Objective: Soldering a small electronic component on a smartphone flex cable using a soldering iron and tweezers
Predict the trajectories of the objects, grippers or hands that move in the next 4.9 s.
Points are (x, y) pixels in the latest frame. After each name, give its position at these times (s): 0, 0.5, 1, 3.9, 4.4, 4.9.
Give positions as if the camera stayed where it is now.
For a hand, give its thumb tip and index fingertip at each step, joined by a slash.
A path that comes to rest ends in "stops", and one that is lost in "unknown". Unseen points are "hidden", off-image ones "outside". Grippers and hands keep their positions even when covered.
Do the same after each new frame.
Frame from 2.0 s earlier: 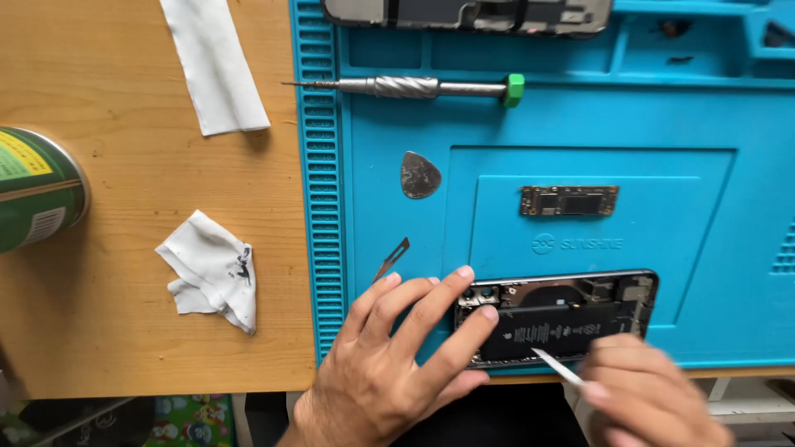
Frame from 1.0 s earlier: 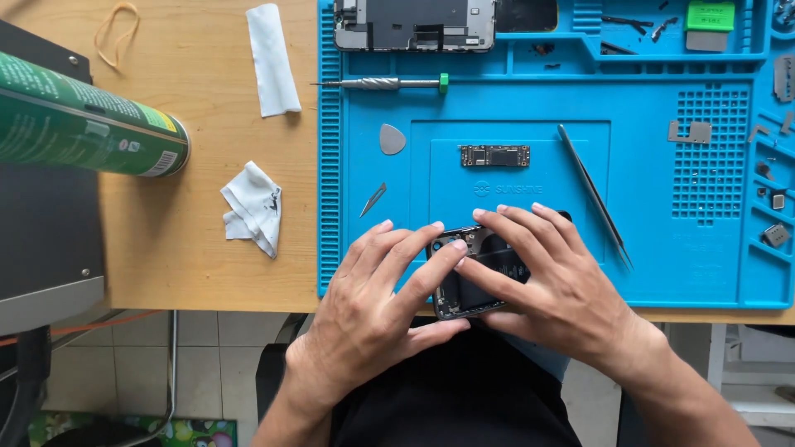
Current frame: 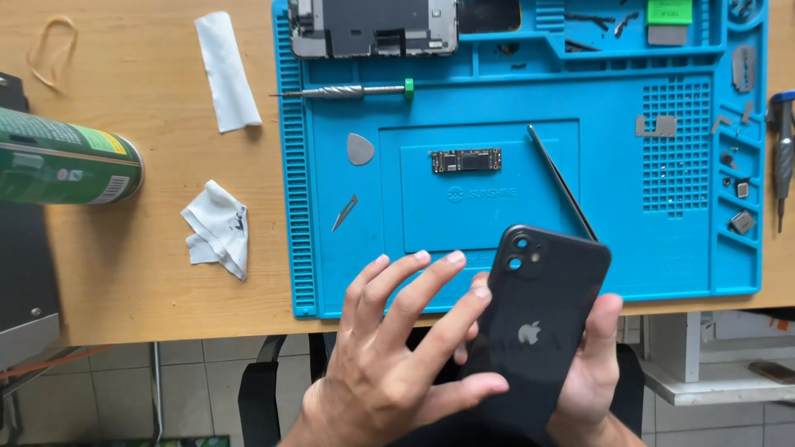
opened black smartphone body: (534, 329) (515, 349) (518, 360) (596, 359) (605, 356) (577, 375)
left hand: (509, 384)/(483, 295) (530, 408)/(517, 287) (530, 413)/(502, 309) (584, 410)/(570, 329) (589, 401)/(574, 330) (545, 395)/(561, 333)
right hand: (615, 300)/(484, 281) (588, 333)/(497, 278) (589, 341)/(469, 313) unknown

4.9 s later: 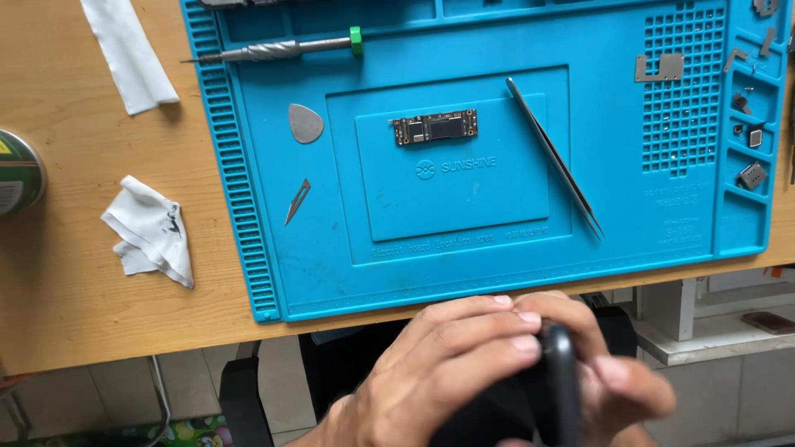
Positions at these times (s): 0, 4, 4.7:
opened black smartphone body: (553, 391) hidden (506, 389)
left hand: (508, 442)/(531, 344) (523, 406)/(543, 396) (454, 389)/(473, 391)

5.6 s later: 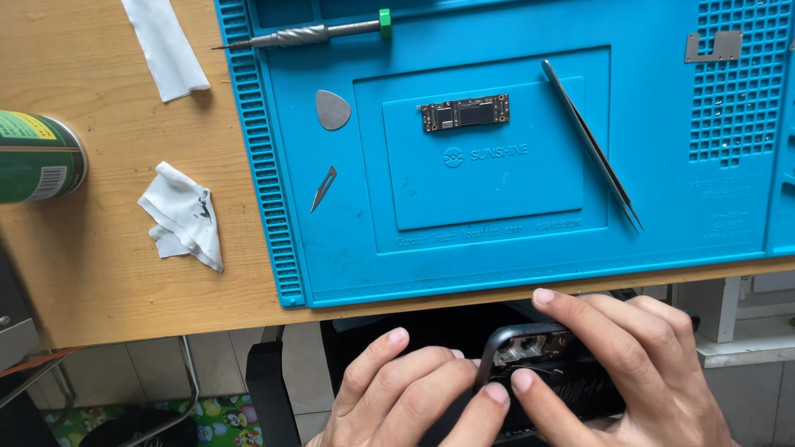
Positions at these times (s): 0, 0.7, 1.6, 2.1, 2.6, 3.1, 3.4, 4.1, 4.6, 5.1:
opened black smartphone body: (547, 379) (548, 379) (670, 408) (670, 402) (501, 322) (468, 228) (462, 216) stops
left hand: (481, 379)/(501, 386) (473, 379)/(491, 396) (488, 418)/(500, 387) (477, 404)/(490, 373) (301, 263)/(301, 244) (320, 244)/(317, 228) (323, 243)/(319, 224) (335, 233)/(332, 219) (327, 237)/(330, 226) (328, 236)/(332, 225)
right hand: (527, 375)/(555, 295) (510, 382)/(548, 297) outside/(653, 337) outside/(644, 335) (497, 381)/(506, 292) (416, 284)/(401, 207) (445, 273)/(456, 180) (433, 198)/(435, 189) (430, 182)/(427, 173) (429, 185)/(433, 186)

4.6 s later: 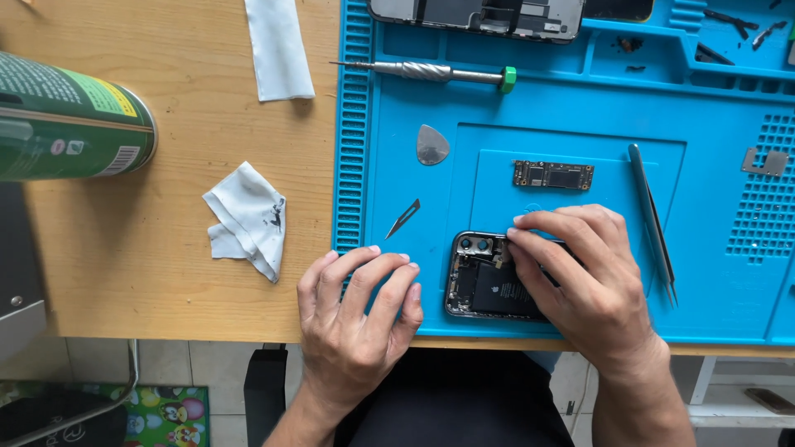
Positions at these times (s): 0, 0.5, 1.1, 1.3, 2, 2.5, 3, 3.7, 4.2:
left hand: (414, 281)/(415, 270) (415, 281)/(416, 269) (415, 281)/(416, 269) (415, 282)/(416, 270) (421, 280)/(420, 270) (421, 280)/(420, 269) (426, 283)/(423, 267) (499, 300)/(476, 264) (464, 245)/(475, 245)
right hand: (513, 244)/(516, 237) (514, 246)/(519, 249) (498, 253)/(506, 252) (501, 252)/(498, 241) (503, 256)/(506, 253) (506, 253)/(514, 251) (506, 252)/(514, 242) (509, 251)/(522, 238) (511, 251)/(525, 236)

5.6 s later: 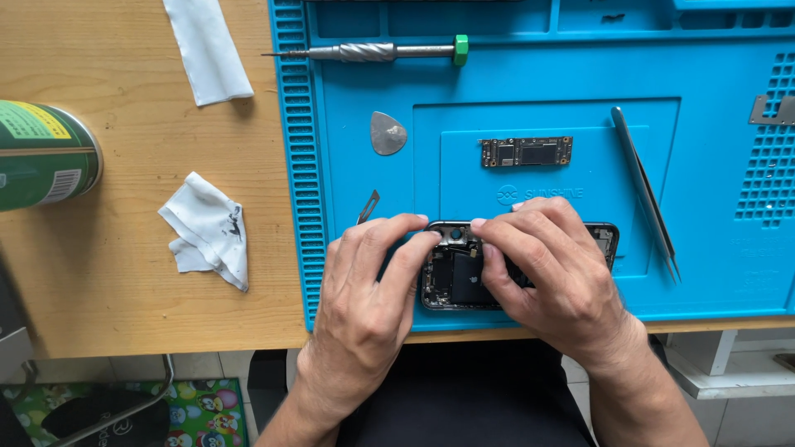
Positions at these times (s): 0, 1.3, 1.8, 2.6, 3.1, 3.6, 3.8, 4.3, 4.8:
small metal bracket: hidden hidden hidden hidden (564, 436) outside outside outside outside
left hand: (409, 250)/(435, 236) (442, 245)/(448, 235) (449, 243)/(448, 239) (478, 270)/(474, 247) outside outside outside outside outside
right hand: (482, 242)/(480, 226) (481, 245)/(478, 232) (479, 245)/(477, 229) (519, 272)/(526, 260) (564, 441)/outside outside outside outside outside

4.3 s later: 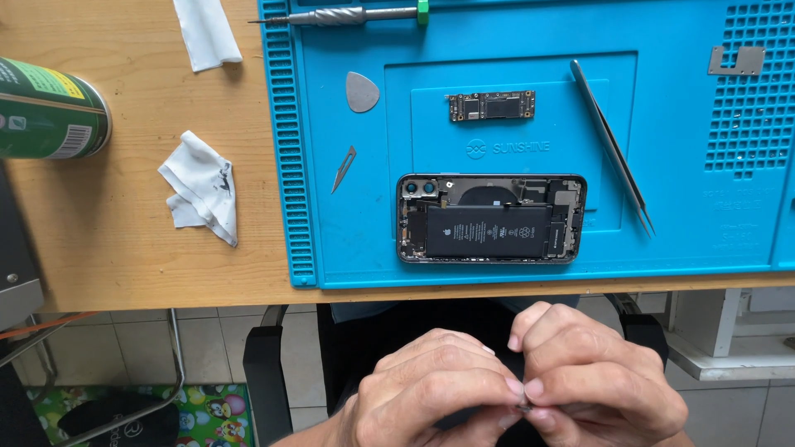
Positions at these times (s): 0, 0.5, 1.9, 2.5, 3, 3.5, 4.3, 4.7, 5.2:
small metal bracket: (525, 404) (513, 380) (512, 385) (518, 391) (513, 385) (515, 385) hidden hidden hidden
left hand: (519, 408)/(515, 386) (510, 393)/(508, 376) (494, 385)/(511, 373) (505, 397)/(515, 393) (498, 389)/(500, 395) (510, 383)/(515, 361) (503, 408)/(526, 398) (506, 416)/(526, 412) (507, 406)/(522, 412)
right hand: (531, 412)/(528, 390) (517, 396)/(500, 380) (497, 386)/(501, 387) (500, 391)/(506, 392) (500, 376)/(501, 386) (514, 385)/(503, 381) (527, 408)/(514, 396) (544, 406)/(541, 402) (547, 414)/(525, 415)

